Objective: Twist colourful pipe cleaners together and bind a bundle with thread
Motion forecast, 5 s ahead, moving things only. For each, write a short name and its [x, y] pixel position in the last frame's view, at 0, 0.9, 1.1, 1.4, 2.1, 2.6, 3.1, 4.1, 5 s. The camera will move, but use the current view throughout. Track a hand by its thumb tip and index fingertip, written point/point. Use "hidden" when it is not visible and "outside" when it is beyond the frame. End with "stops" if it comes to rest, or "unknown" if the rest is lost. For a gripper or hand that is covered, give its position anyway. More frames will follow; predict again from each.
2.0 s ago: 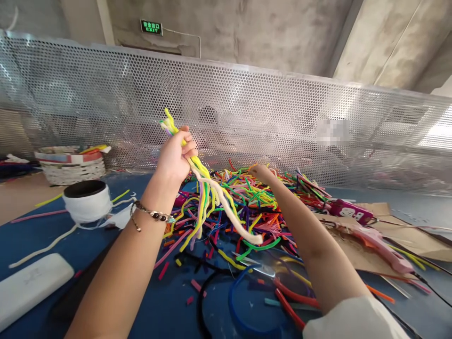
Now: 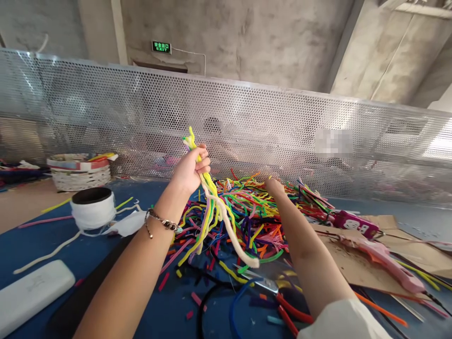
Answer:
bundle of colourful pipe cleaners: [206, 184] [212, 195] [213, 200] [220, 201] [226, 201] [221, 200] [207, 192] [193, 190] [205, 198]
red pipe cleaner: hidden [240, 155] [243, 153] [235, 189] [246, 164] [264, 162] [269, 155] [302, 149] [229, 209]
left hand: [206, 154]/[204, 148] [223, 155]/[228, 154] [238, 161]/[240, 161] [244, 165]/[243, 177] [250, 165]/[238, 183] [239, 182]/[246, 182] [219, 174]/[230, 161] [210, 173]/[220, 162] [227, 151]/[234, 167]
right hand: [260, 186]/[261, 183] [270, 140]/[265, 141] [251, 145]/[249, 148] [240, 148]/[236, 150] [264, 131]/[263, 131] [289, 132]/[287, 132] [316, 135]/[315, 134] [403, 123]/[413, 111] [270, 139]/[265, 141]

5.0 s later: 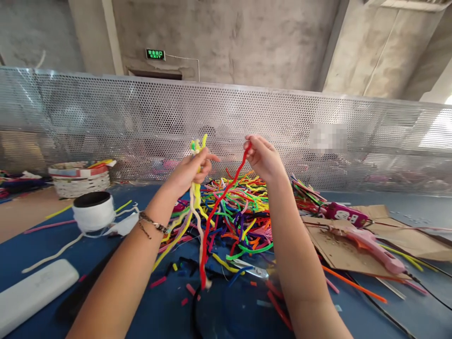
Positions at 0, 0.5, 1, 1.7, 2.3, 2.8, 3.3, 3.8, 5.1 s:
bundle of colourful pipe cleaners: [195, 193] [217, 198] [209, 196] [201, 195] [209, 195] [210, 197] [206, 195] [213, 196] [211, 196]
red pipe cleaner: [218, 202] [218, 209] [201, 220] [201, 201] [212, 212] [212, 213] [236, 162] [250, 163] [262, 160]
left hand: [212, 150]/[221, 164] [224, 155]/[225, 166] [216, 162]/[219, 170] [219, 161]/[226, 169] [219, 161]/[225, 161] [213, 171]/[223, 155] [225, 177]/[229, 171] [232, 182]/[235, 181] [232, 187]/[239, 187]
right hand: [251, 136]/[247, 139] [221, 149]/[220, 160] [219, 150]/[221, 157] [224, 144]/[228, 154] [220, 147]/[221, 153] [226, 144]/[228, 148] [239, 140]/[239, 144] [257, 138]/[257, 142] [287, 138]/[288, 140]

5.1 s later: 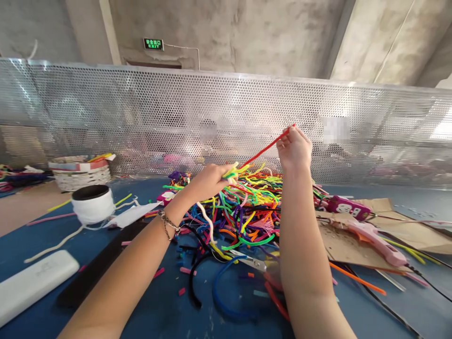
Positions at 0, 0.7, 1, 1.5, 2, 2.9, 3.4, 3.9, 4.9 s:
bundle of colourful pipe cleaners: [208, 188] [188, 171] [183, 168] [171, 180] [205, 193] [196, 186] [185, 177] [190, 180] [208, 189]
red pipe cleaner: [261, 152] [267, 150] [261, 148] [284, 130] [202, 193] [165, 219] [154, 216] [163, 214] [176, 225]
left hand: [229, 180]/[237, 180] [208, 164]/[222, 157] [207, 161]/[218, 154] [182, 140]/[191, 138] [218, 159]/[230, 157] [213, 153]/[219, 149] [206, 151]/[216, 155] [210, 152]/[219, 153] [234, 156]/[224, 174]
right hand: [288, 128]/[289, 130] [315, 143]/[317, 143] [310, 142]/[310, 143] [323, 116]/[316, 122] [233, 135]/[233, 139] [260, 159]/[262, 159] [256, 170]/[257, 167] [270, 144]/[266, 142] [233, 168]/[228, 166]

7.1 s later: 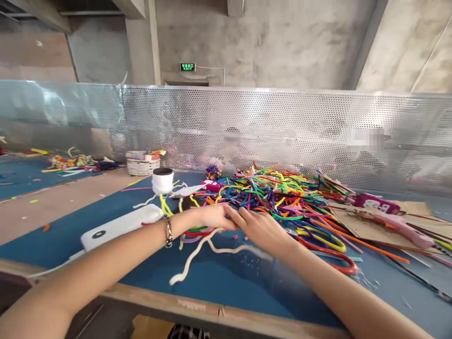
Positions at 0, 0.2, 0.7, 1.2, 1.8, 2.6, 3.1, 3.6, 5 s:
bundle of colourful pipe cleaners: [205, 226] [210, 223] [212, 188] [199, 185] [192, 180] [191, 181] [192, 179] [191, 178] [197, 177]
red pipe cleaner: [194, 231] [199, 217] [207, 194] [213, 176] [213, 163] [214, 161] [198, 161] [197, 160] [203, 161]
red and yellow scissors: [314, 245] [314, 245] [314, 245] [314, 245] [314, 245] [314, 245] [314, 245] [314, 243] [368, 255]
blue headband: [265, 247] [265, 247] [265, 247] [260, 279] [236, 203] [238, 203] hidden hidden hidden
pile of colourful pipe cleaners: [272, 193] [272, 193] [277, 200] [284, 195] [272, 190] [276, 191] [280, 188] stops
left hand: [239, 228]/[237, 228] [239, 225]/[242, 223] [227, 190]/[228, 193] [201, 186]/[203, 182] [196, 180]/[197, 176] [195, 180]/[199, 177] [200, 176]/[202, 178] [199, 177]/[202, 177] [205, 180]/[209, 179]
right hand: [245, 222]/[226, 210] [253, 221]/[241, 213] [277, 198]/[271, 195] [266, 295]/[240, 245] [236, 210]/[229, 202] [210, 241]/[201, 224] [236, 202]/[234, 198] [280, 232]/[284, 224] [375, 254]/[399, 270]

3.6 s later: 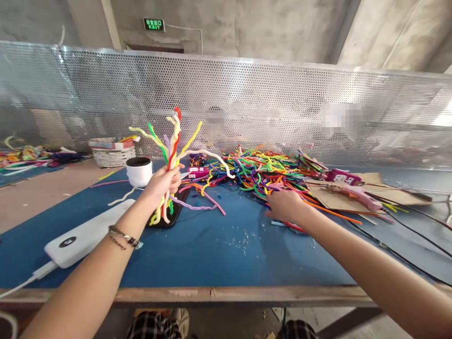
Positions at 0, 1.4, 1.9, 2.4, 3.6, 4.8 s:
bundle of colourful pipe cleaners: [171, 169] [177, 168] [177, 170] [176, 170] [160, 167] [170, 172]
red pipe cleaner: [175, 149] [182, 150] [183, 151] [183, 150] [150, 133] [166, 140]
red and yellow scissors: [293, 218] [335, 222] [309, 190] hidden [267, 252] [278, 156]
left hand: [180, 167]/[183, 167] [187, 170]/[191, 170] [187, 170]/[191, 171] [187, 171]/[191, 171] [171, 161]/[174, 160] [180, 167]/[185, 165]
right hand: [264, 213]/[268, 205] [341, 223]/[358, 234] [312, 193]/[318, 195] unknown

